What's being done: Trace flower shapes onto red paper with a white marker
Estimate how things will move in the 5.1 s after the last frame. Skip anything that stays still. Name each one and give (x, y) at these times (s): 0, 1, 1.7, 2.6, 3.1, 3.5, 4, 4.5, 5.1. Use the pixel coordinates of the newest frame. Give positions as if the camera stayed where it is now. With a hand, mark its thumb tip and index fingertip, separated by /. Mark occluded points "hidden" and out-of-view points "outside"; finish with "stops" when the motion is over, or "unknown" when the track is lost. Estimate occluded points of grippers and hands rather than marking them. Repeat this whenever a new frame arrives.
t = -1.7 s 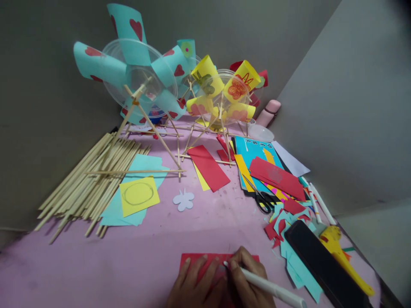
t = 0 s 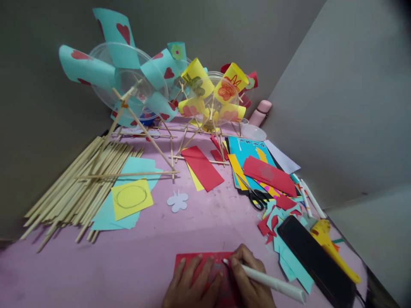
white marker: (265, 279) (264, 270) (263, 272) stops
left hand: (217, 294)/(218, 274) (221, 295)/(221, 271) (212, 284)/(220, 274) (221, 297)/(221, 275) (217, 290)/(219, 274) (213, 286)/(221, 275) (213, 288)/(221, 275) (218, 293)/(219, 275) (218, 292)/(220, 275)

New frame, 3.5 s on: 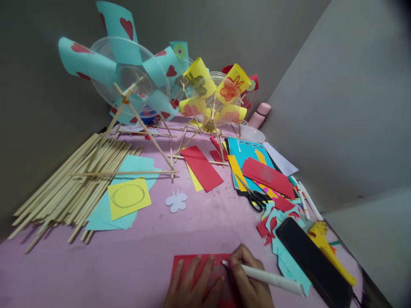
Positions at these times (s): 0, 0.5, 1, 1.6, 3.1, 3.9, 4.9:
left hand: (211, 290)/(220, 278) (212, 292)/(220, 278) (216, 296)/(218, 278) (216, 296)/(219, 278) (216, 297)/(218, 277) (212, 291)/(219, 277) (211, 289)/(220, 275)

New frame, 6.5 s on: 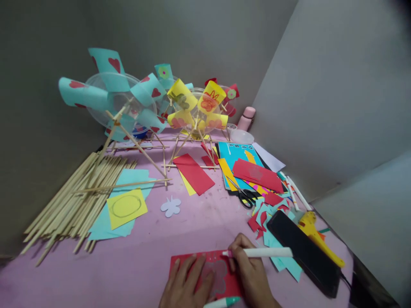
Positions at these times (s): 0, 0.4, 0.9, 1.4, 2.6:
white marker: (258, 252) (247, 255) (244, 257) (246, 258) (253, 279)
green-tipped white marker: (222, 303) (218, 299) (220, 301) (220, 301) (178, 256)
left hand: (207, 289)/(210, 272) (191, 288)/(212, 268) (200, 286)/(212, 269) (199, 286)/(212, 269) (179, 269)/(176, 264)
right hand: (232, 240)/(236, 258) (225, 249)/(227, 263) (222, 250)/(225, 263) (221, 249)/(225, 262) (246, 274)/(241, 256)

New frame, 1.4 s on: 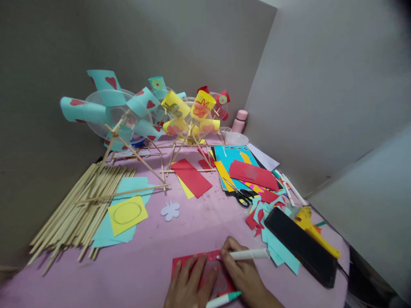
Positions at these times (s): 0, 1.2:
white marker: (244, 255) (253, 276)
green-tipped white marker: (222, 300) (179, 258)
left hand: (202, 287)/(213, 269) (180, 270)/(178, 266)
right hand: (220, 248)/(225, 261) (245, 272)/(239, 254)

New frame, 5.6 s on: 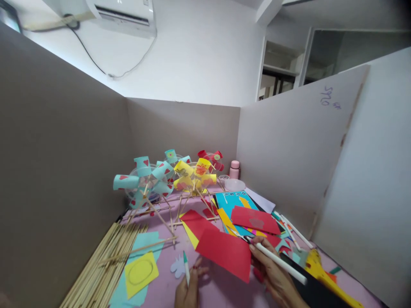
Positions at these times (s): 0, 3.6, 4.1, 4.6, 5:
white marker: (276, 259) outside outside outside outside
plain red paper: (225, 252) (302, 283) outside outside outside
green-tipped white marker: (187, 270) (170, 262) stops
left hand: (196, 264)/(204, 265) outside unknown
right hand: (251, 245)/(256, 246) (349, 279)/(344, 272) (304, 301)/(309, 306) outside (261, 304)/outside

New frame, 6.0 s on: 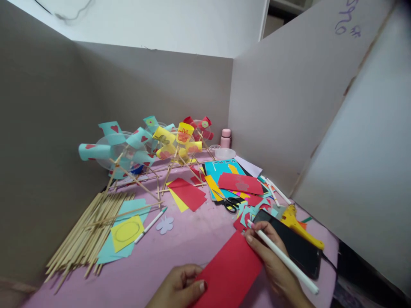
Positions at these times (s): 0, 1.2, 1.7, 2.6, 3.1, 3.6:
white marker: (281, 255) (248, 299) (214, 282) (238, 244) (241, 242) (241, 245)
plain red paper: (228, 274) (203, 279) stops
white butterfly-shaped cutout: (165, 225) (165, 225) (165, 225) (191, 254) (210, 275) (215, 277)
left hand: (211, 279)/(213, 285) (169, 307)/(179, 274) unknown
right hand: (246, 237)/(255, 235) (241, 292)/(231, 280) (208, 294)/(203, 286) (217, 238)/(215, 252) (222, 234)/(220, 246) (218, 239)/(219, 251)

